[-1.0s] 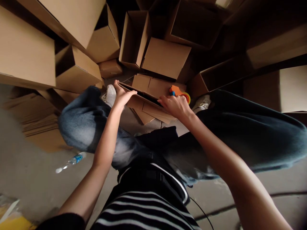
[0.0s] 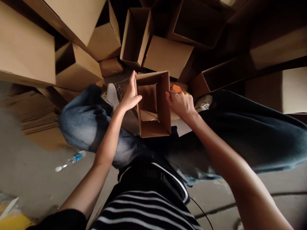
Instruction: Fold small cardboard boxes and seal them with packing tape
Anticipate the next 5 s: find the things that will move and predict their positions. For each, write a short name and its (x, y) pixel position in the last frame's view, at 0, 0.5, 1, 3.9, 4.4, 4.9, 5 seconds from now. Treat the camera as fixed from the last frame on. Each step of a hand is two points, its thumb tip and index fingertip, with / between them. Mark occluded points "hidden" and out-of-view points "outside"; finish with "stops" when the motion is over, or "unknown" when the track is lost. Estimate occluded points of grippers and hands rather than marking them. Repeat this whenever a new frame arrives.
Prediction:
small cardboard box with open flaps: (153, 104) (148, 103) (153, 103) (154, 98) stops
left hand: (142, 95)/(137, 71) (138, 90)/(131, 73) (127, 92)/(125, 94) unknown
right hand: (167, 93)/(170, 97) (158, 122)/(165, 120) (174, 106)/(179, 105) (177, 100)/(177, 97) (179, 101)/(177, 99) (177, 103)/(179, 98) (177, 103)/(180, 98)

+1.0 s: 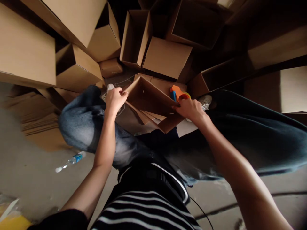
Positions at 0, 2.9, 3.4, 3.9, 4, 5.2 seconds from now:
right hand: (173, 106)/(178, 106) (177, 100)/(176, 97) (178, 102)/(176, 99) (176, 103)/(178, 98) (176, 103)/(179, 98) (175, 106)/(177, 102)

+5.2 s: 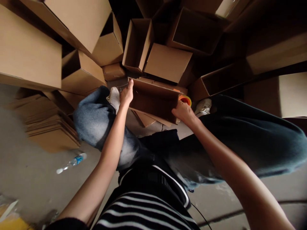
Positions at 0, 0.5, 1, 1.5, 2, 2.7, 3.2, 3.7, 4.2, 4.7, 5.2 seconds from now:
small cardboard box with open flaps: (154, 101) (155, 101) (157, 101) (157, 103) (156, 104) (153, 105) (156, 107) stops
left hand: (131, 80)/(131, 88) (134, 88)/(133, 92) (142, 97)/(130, 90) (144, 94)/(131, 95) (144, 100)/(129, 93) (134, 105)/(130, 114) (140, 106)/(135, 114) (142, 106)/(139, 113) (143, 107)/(139, 113) (141, 108)/(130, 107) (142, 104)/(133, 103)
right hand: (176, 109)/(177, 105) (176, 109)/(178, 106) (176, 108)/(178, 105) (178, 106)/(179, 103) (177, 104)/(179, 101) (176, 104)/(178, 102) (177, 106)/(183, 106) (175, 106)/(177, 107) (175, 104)/(179, 101) (175, 105)/(182, 100) (176, 107)/(184, 100)

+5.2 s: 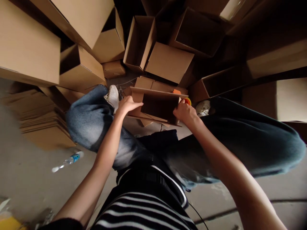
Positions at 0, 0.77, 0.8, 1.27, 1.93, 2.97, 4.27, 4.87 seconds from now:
left hand: (143, 104)/(133, 102) (144, 101)/(133, 99) (143, 100)/(133, 99) (143, 100)/(133, 97) (143, 101)/(133, 96) (147, 106)/(134, 103) (144, 101)/(139, 102) (153, 115)/(140, 103)
right hand: (177, 108)/(184, 101) (169, 105)/(179, 101) (168, 105)/(178, 101) (167, 107)/(172, 107) (161, 108)/(178, 102) (166, 105)/(177, 104) (171, 100)/(184, 94) (171, 101)/(183, 94)

